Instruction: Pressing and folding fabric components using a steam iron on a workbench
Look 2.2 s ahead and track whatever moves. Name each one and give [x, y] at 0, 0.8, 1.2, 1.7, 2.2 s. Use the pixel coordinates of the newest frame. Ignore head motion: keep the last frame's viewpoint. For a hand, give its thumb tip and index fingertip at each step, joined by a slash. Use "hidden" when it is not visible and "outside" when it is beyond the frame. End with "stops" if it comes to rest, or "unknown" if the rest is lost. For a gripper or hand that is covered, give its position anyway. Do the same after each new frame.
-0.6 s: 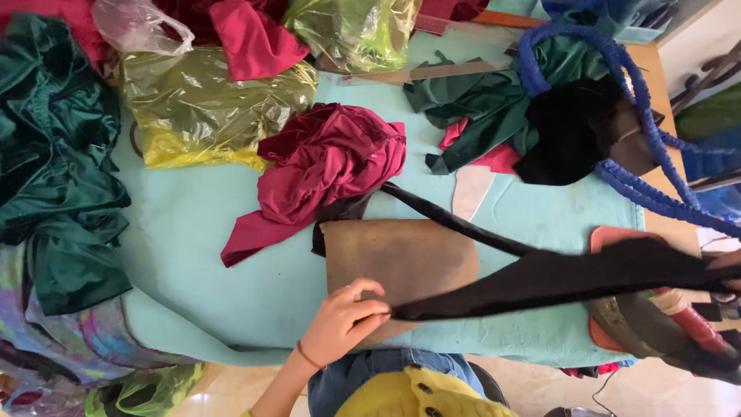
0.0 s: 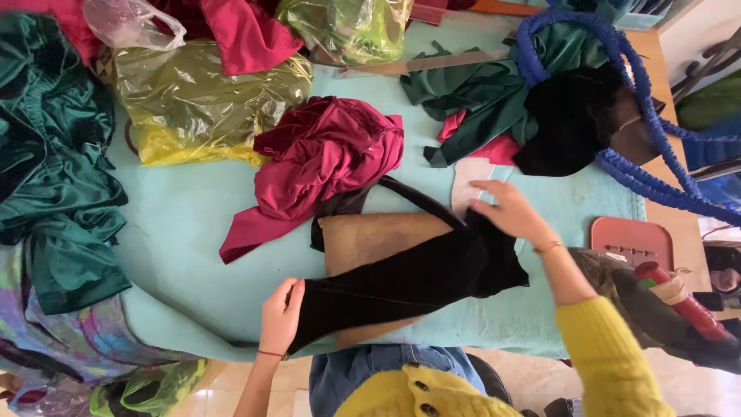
black velvet fabric piece: [417, 276] [406, 254] [426, 243] [406, 241] [398, 240]
left hand: [302, 284]/[303, 298] [311, 294]/[298, 292] [327, 269]/[319, 272] [281, 246]/[277, 236] [278, 250]/[275, 231]
right hand: [471, 206]/[467, 191] [483, 262]/[496, 268] [578, 239]/[579, 241] [521, 196]/[532, 184] [456, 263]/[463, 262]

